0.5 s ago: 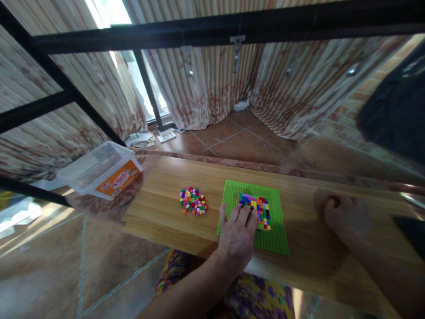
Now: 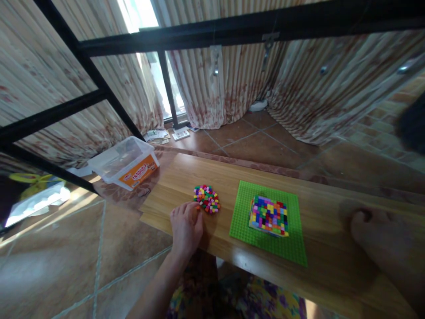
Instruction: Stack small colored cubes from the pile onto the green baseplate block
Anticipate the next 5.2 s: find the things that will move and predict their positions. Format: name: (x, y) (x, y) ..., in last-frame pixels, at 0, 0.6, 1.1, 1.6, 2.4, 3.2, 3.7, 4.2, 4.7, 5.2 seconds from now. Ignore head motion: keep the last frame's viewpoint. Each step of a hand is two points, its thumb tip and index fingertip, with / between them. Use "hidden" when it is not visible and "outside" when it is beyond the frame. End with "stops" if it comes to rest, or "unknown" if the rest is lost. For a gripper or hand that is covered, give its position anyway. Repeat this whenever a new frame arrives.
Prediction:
small orange cube: (199, 207) (218, 210) hidden hidden hidden hidden hidden hidden hidden hidden
left hand: (200, 212)/(202, 206) (215, 215)/(220, 214) (265, 215)/(268, 216) (268, 214)/(269, 216) (266, 224)/(273, 216) (263, 229)/(270, 217) (198, 208)/(200, 206) (202, 205)/(203, 205) (252, 217)/(257, 218) (264, 213)/(267, 216)

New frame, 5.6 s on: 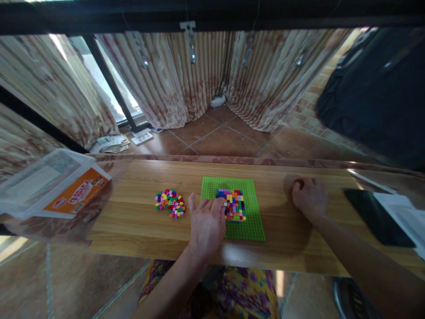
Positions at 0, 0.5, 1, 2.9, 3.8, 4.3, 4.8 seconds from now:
left hand: (223, 207)/(226, 207) (222, 216)/(230, 207) (223, 218)/(230, 208) (170, 219)/(171, 218) (222, 204)/(225, 205) (219, 212)/(223, 206) (220, 213)/(226, 205)

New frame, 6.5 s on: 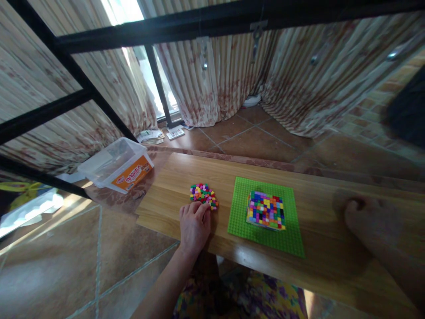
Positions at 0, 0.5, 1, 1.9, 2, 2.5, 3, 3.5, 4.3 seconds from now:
small magenta cube: hidden hidden (208, 208) (255, 204) (257, 204) (254, 204) hidden hidden hidden
left hand: (209, 210)/(211, 206) (209, 211)/(210, 209) (206, 210)/(207, 210) (252, 206)/(258, 207) (254, 207)/(259, 208) (252, 207)/(255, 202) (253, 200)/(251, 196) (254, 201)/(252, 196) (203, 210)/(205, 207)

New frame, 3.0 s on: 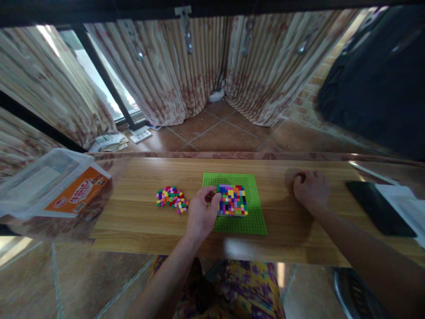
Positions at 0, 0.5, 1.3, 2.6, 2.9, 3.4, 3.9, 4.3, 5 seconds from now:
left hand: (218, 194)/(217, 191) (219, 195)/(218, 191) (170, 216)/(172, 212) (212, 203)/(218, 202) (215, 201)/(220, 202) (222, 197)/(217, 197) (223, 198)/(217, 195) (205, 199)/(204, 202) (182, 215)/(188, 212)

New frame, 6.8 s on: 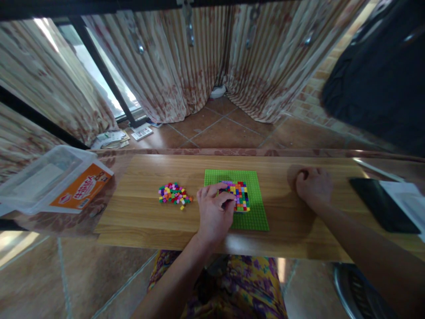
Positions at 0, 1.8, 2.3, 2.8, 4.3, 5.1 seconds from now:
small light pink cube: hidden hidden hidden (166, 197) (230, 199) hidden
left hand: (233, 200)/(236, 200) (219, 214)/(222, 199) (163, 202)/(167, 194) (164, 200)/(169, 198) (228, 201)/(230, 200) (231, 195)/(230, 195)

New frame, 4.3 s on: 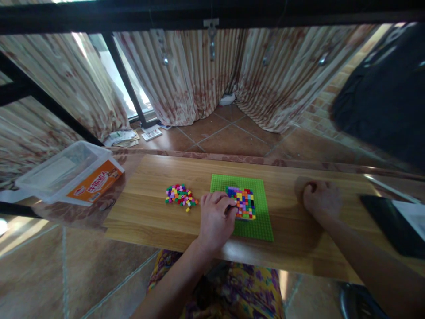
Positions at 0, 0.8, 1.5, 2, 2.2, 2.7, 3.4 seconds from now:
small yellow cube: (187, 210) (187, 210) hidden hidden hidden (208, 212) hidden
left hand: (235, 206)/(236, 206) (238, 201)/(236, 201) (211, 208)/(213, 206) (188, 213)/(188, 210) (187, 213)/(189, 211) (207, 215)/(210, 214) (236, 209)/(238, 209)

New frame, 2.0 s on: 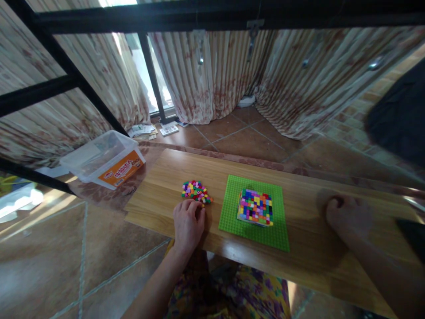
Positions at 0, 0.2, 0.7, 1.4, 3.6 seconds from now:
left hand: (202, 209)/(203, 206) (201, 208)/(203, 207) (222, 213)/(225, 213) (253, 211)/(254, 212) (210, 205)/(214, 197)

